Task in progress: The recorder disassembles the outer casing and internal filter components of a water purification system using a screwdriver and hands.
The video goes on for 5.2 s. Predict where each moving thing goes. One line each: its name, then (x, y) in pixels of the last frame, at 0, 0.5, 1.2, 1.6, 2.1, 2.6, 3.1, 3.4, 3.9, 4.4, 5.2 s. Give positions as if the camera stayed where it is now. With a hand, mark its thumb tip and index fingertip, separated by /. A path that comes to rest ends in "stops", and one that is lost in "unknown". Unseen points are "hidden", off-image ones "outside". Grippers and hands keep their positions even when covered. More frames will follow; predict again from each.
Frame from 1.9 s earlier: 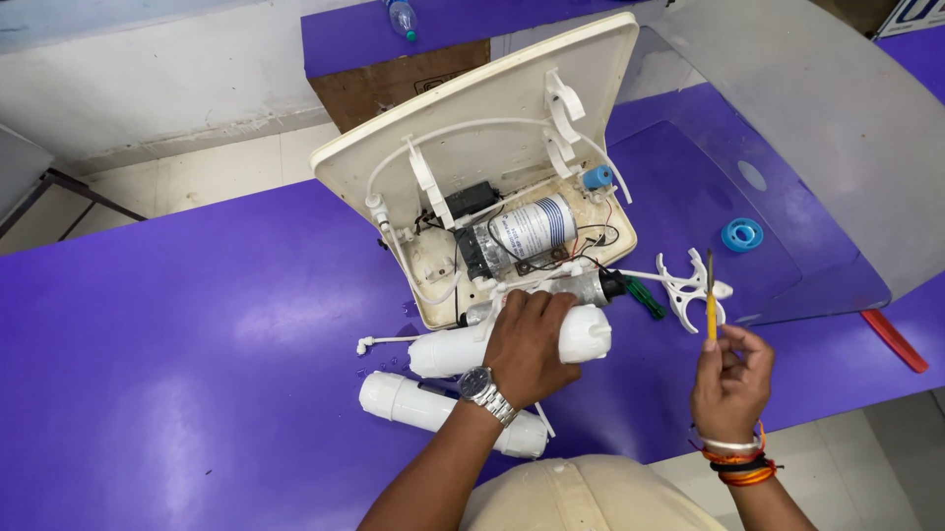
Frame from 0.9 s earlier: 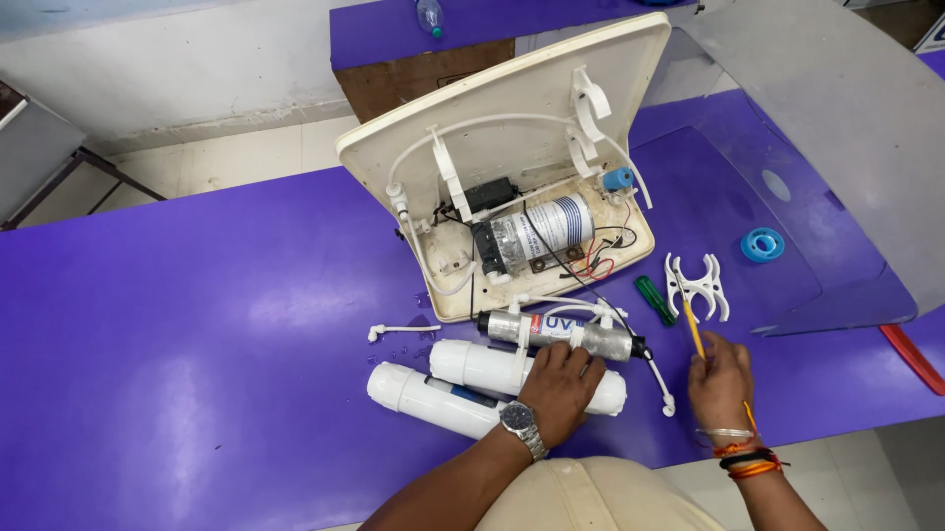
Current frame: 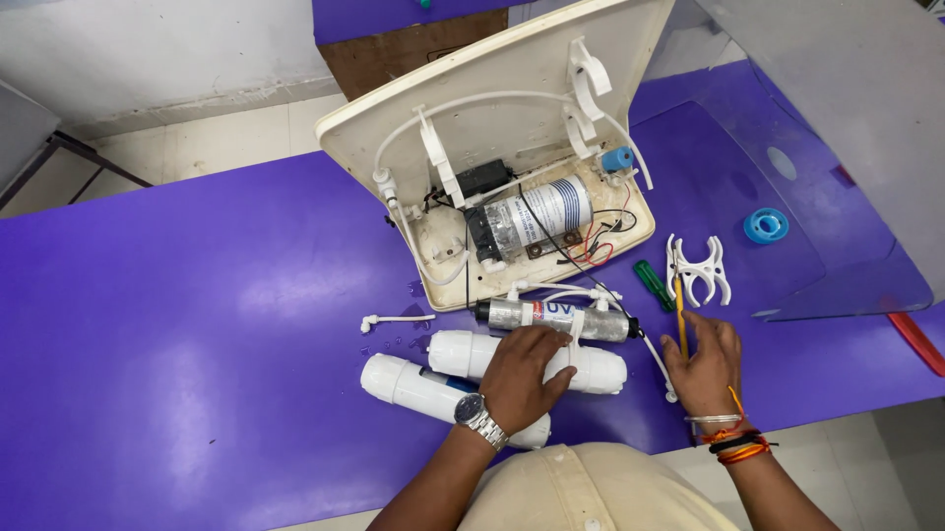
blue solenoid valve: (616, 159) (616, 159) (616, 159) (616, 159) (616, 159) (616, 159) (616, 159) (616, 159) (616, 159) (616, 159) (709, 146)
left hand: (572, 371)/(568, 338) (521, 332)/(512, 300) (481, 191)/(462, 205) (490, 189)/(445, 189) (503, 190)/(453, 201) (488, 189)/(467, 213) (493, 199)/(477, 213) (496, 200)/(470, 208) (502, 200)/(485, 202) (511, 195)/(483, 199) (504, 191)/(476, 194)
right hand: (665, 340)/(687, 312) (644, 304)/(655, 277) (538, 176)/(539, 156) (540, 180)/(539, 179) (545, 189)/(544, 182) (531, 185)/(532, 180) (531, 190)/(531, 186) (530, 190)/(533, 185) (527, 194)/(526, 185) (521, 192)/(524, 191) (527, 183)/(534, 184)

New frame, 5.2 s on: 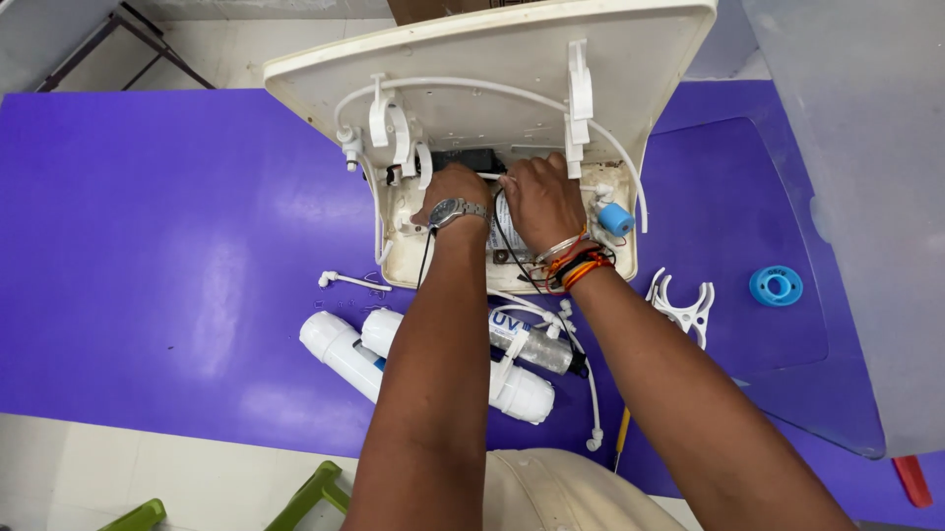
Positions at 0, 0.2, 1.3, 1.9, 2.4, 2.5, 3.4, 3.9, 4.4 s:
blue solenoid valve: (614, 218) (609, 216) (523, 155) (514, 160) (519, 164) (516, 161) (514, 177) (497, 196) (494, 190)
straight white tube: (501, 177) (496, 176) (500, 255) (440, 290) (446, 238) (432, 239) (587, 354) (590, 354) (542, 428)
left hand: (485, 182)/(460, 179) (469, 188)/(453, 188) (491, 180)/(495, 142) (499, 181)/(515, 158) (498, 188)/(512, 172) (498, 189)/(512, 172) (502, 185)/(503, 172) (488, 178)/(495, 154) (486, 174)/(492, 152)
right hand: (503, 181)/(513, 183) (514, 190)/(515, 179) (554, 216)/(556, 204) (502, 259)/(501, 235) (508, 224)/(504, 250) (504, 224)/(507, 257) (610, 363)/(616, 373) (604, 367)/(618, 376) (533, 228)/(506, 246)

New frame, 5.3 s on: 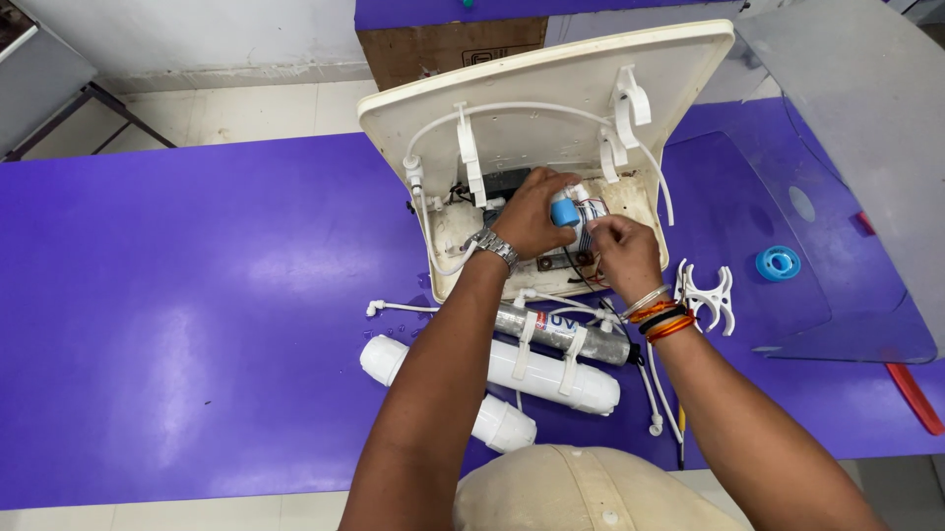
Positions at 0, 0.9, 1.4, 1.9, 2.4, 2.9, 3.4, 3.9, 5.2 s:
blue solenoid valve: (565, 211) (569, 212) (562, 206) (577, 192) (582, 194) (581, 221) (679, 279) (661, 321) (626, 307)
short white tube piece: (589, 215) (595, 218) (592, 217) (596, 207) (599, 199) (662, 288) (700, 376) (656, 384) (663, 383)
left hand: (575, 236)/(577, 180) (582, 221)/(583, 186) (579, 207)/(579, 185) (589, 196)/(587, 186) (593, 193)/(588, 185) (576, 200)/(576, 193) (664, 258)/(662, 254) (656, 316)/(652, 306) (524, 360)/(514, 313)
right hand: (592, 232)/(588, 225) (593, 246)/(591, 230) (597, 227)/(587, 245) (597, 190)/(601, 228) (602, 190)/(607, 219) (663, 281)/(657, 312) (697, 387)/(687, 401) (664, 391)/(673, 389) (658, 257)/(650, 262)

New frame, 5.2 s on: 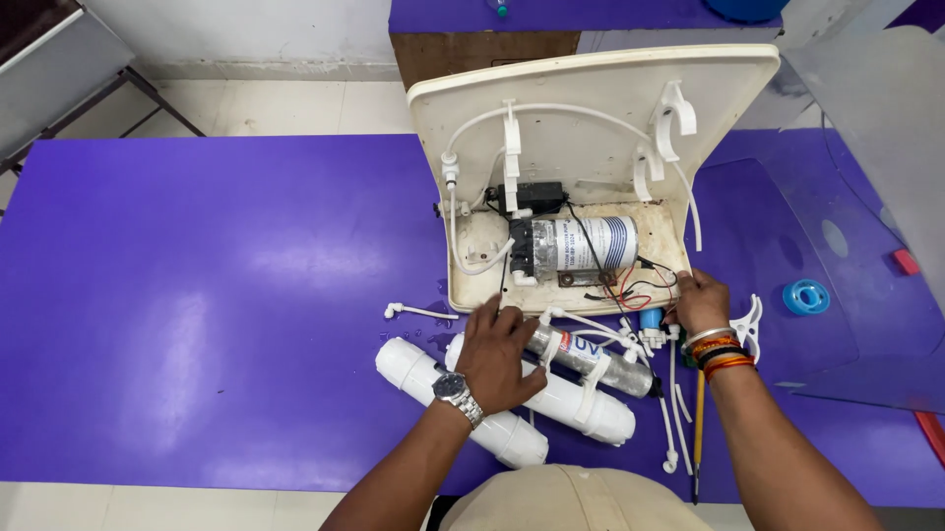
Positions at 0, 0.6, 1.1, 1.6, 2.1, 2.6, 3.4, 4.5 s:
white filter cartridge with clips: (549, 394) (549, 394) (549, 394) (549, 394) (524, 349) (523, 348) (523, 350) (513, 338)
silver UV chamber: (585, 358) (585, 358) (585, 358) (579, 362) (558, 321) (551, 309) stops
left hand: (539, 367)/(531, 320) (485, 324)/(484, 308) (500, 311)/(493, 327) (508, 313)/(500, 333) (513, 250)/(500, 270) (506, 231)/(494, 244) (514, 270)/(515, 259) (488, 199)/(493, 213)
right hand: (680, 270)/(671, 274) (678, 267)/(680, 268) (675, 281)/(687, 266) (525, 362)/(536, 321) (521, 309)/(540, 267) (514, 295)/(538, 256) (515, 305)/(535, 267) (519, 296)/(539, 258)

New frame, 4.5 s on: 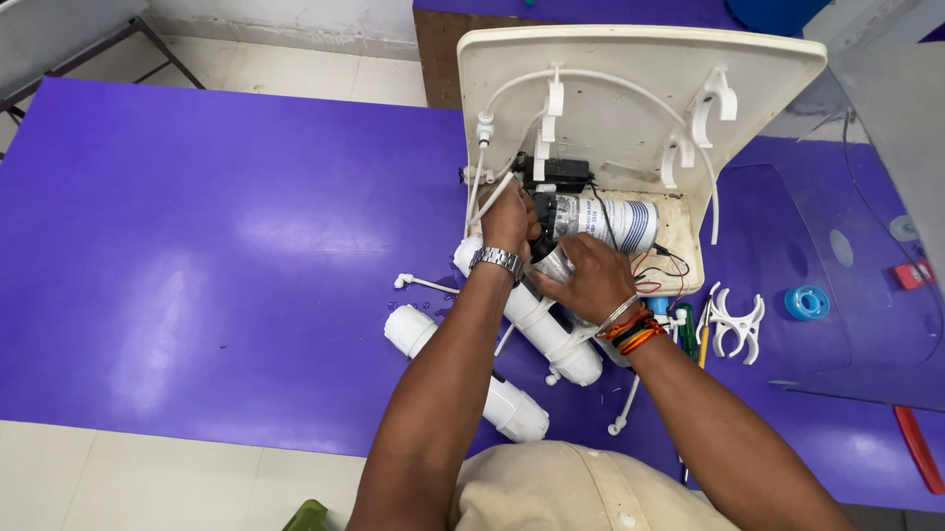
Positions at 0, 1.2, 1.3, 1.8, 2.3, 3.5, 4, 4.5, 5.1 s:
white filter cartridge with clips: (534, 316) (546, 331) (554, 340) (552, 333) (548, 334) (544, 269) (533, 264) stops
silver UV chamber: (576, 289) (580, 301) (580, 307) (584, 301) (589, 311) (539, 224) stops
left hand: (516, 180)/(520, 194) (536, 253)/(505, 206) (542, 297)/(528, 232) (535, 307)/(545, 245) (527, 297)/(552, 250) (585, 236)/(565, 200) (581, 233)/(560, 195) (581, 238)/(559, 201) (583, 241)/(564, 203)
right hand: (538, 278)/(562, 244) (541, 292)/(558, 254) (540, 296)/(556, 257) (590, 280)/(596, 243) (641, 360)/(658, 326) (635, 211)/(638, 179) (630, 191)/(635, 206) (624, 185)/(637, 204) (630, 194)/(638, 209)

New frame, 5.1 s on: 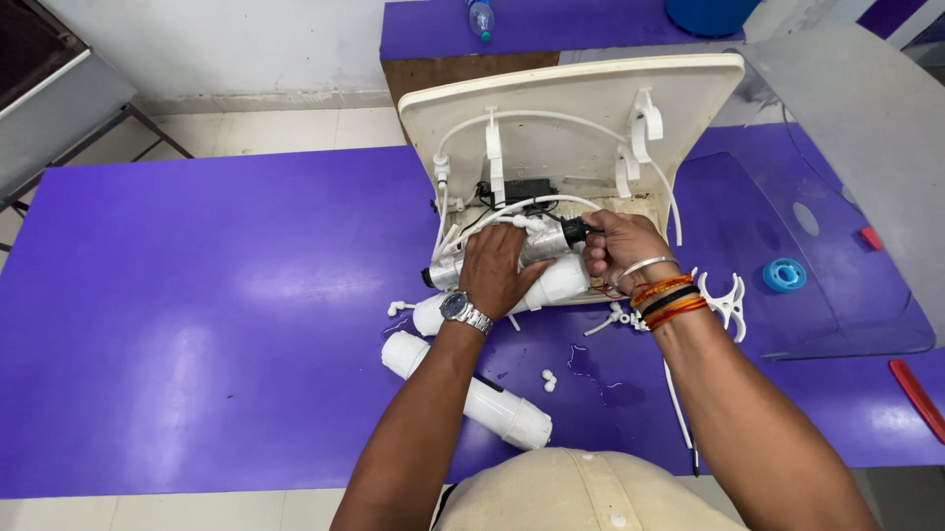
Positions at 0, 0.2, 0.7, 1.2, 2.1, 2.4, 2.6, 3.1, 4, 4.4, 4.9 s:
white filter cartridge with clips: (503, 295) (499, 298) (501, 296) (501, 299) (493, 309) (509, 310) (538, 298) (564, 284) (665, 297) (639, 298) (637, 295)
silver UV chamber: (505, 254) (505, 253) (508, 253) (509, 256) (512, 270) (514, 266) (531, 242) (534, 216) (508, 236) (499, 313) (479, 315)
left hand: (549, 264)/(525, 231) (549, 266)/(526, 233) (550, 269)/(528, 238) (553, 272)/(532, 242) (553, 293)/(546, 255) (560, 279)/(544, 245) (571, 247)/(542, 227) (573, 213)/(545, 216) (537, 253)/(514, 238) (521, 338)/(519, 297) (508, 352)/(500, 317)
right hand: (585, 214)/(596, 227) (587, 219)/(591, 230) (593, 222)/(595, 234) (599, 220)/(606, 235) (660, 228)/(637, 237) (602, 295)/(609, 274) (572, 289)/(570, 265) (555, 266)/(583, 233) (697, 275)/(668, 263) (646, 259)/(644, 244) (656, 262)/(642, 254)

